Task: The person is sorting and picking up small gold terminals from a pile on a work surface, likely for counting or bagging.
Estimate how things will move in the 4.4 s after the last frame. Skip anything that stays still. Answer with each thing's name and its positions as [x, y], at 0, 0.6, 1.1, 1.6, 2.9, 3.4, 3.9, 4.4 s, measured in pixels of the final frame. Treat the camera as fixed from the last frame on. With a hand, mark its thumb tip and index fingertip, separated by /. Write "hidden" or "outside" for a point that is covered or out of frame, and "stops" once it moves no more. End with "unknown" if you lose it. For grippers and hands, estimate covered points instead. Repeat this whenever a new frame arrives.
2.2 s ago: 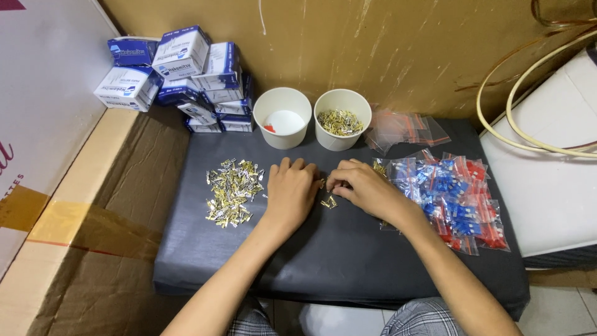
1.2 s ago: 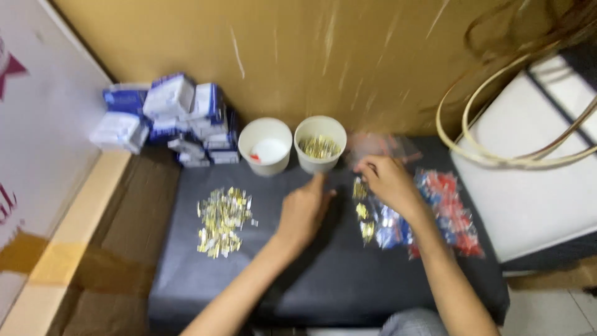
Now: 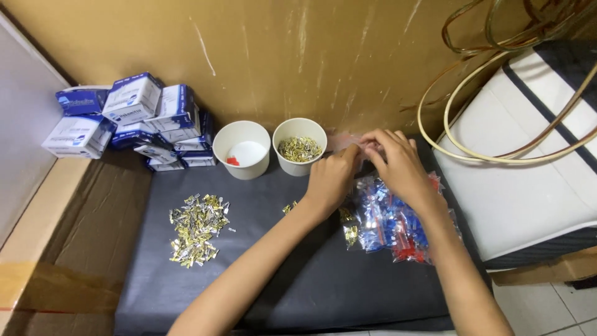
small clear zip bag: [362, 149] [295, 197] [281, 213] [281, 214] [286, 213] [277, 209] [278, 203] [276, 204]
left hand: [357, 159]/[354, 158] [276, 186]/[271, 177] [279, 204]/[278, 214] [289, 226]/[284, 230] [281, 214]/[279, 220] [275, 212]/[273, 219] [285, 217]/[279, 190] [288, 218]/[279, 194]
right hand: [364, 153]/[362, 145] [296, 204]/[296, 185] [279, 218]/[291, 195] [288, 234]/[292, 205] [295, 217]/[293, 206] [283, 224]/[279, 217] [289, 208]/[284, 208] [293, 201]/[283, 207]

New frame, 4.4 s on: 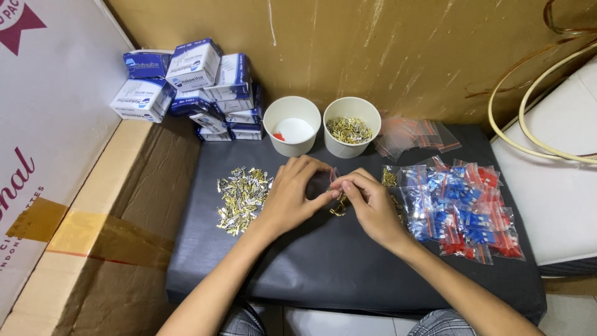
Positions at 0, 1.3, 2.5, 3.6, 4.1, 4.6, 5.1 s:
left hand: [338, 196]/[330, 172] [328, 177]/[329, 172] [326, 179]/[329, 172] [329, 183]/[331, 176] [332, 181]/[335, 173] [322, 171]/[328, 165] [323, 171]/[328, 166]
right hand: [345, 180]/[332, 186] [345, 189]/[340, 184] [343, 185]/[338, 184] [348, 173]/[347, 174] [351, 172]/[341, 164] [338, 189]/[333, 186] [335, 190]/[333, 188]

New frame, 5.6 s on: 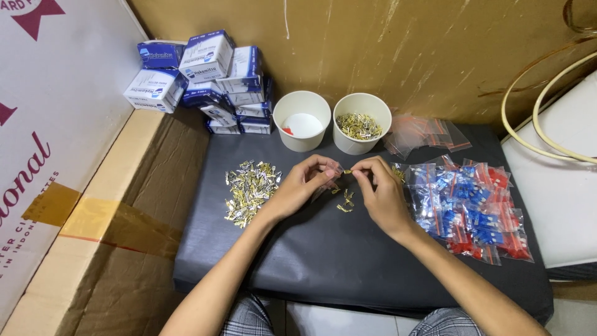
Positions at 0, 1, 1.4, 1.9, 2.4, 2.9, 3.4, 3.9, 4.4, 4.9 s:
small clear zip bag: [327, 177] [327, 174] [331, 177] [336, 184] [337, 184] [334, 179] [323, 184] [334, 192] [324, 188] [322, 191]
left hand: [335, 171]/[338, 165] [333, 174]/[336, 165] [337, 178]/[338, 168] [344, 189]/[344, 179] [345, 187]/[348, 177] [338, 162]/[348, 158] [326, 166]/[339, 167] [342, 182]/[350, 181] [326, 169]/[342, 172] [326, 171]/[342, 173]
right hand: [356, 171]/[354, 171] [346, 190]/[344, 183] [352, 181]/[350, 180] [358, 177]/[358, 178] [356, 177]/[351, 171] [359, 201]/[356, 193] [363, 175]/[360, 171] [359, 179]/[355, 179] [358, 191]/[350, 187] [353, 195]/[350, 191]

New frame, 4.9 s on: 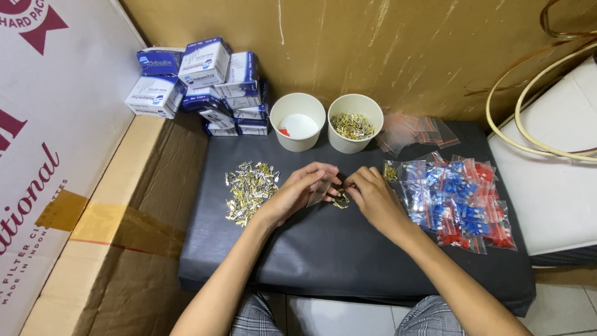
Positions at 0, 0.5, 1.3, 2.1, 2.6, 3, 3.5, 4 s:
left hand: [323, 170]/[338, 171] [332, 180]/[344, 179] [333, 180]/[345, 178] [327, 174]/[339, 173] stops
right hand: [348, 191]/[346, 188] [356, 172]/[356, 174] [353, 182]/[350, 179] [344, 203]/[342, 195] [345, 202]/[346, 199] stops

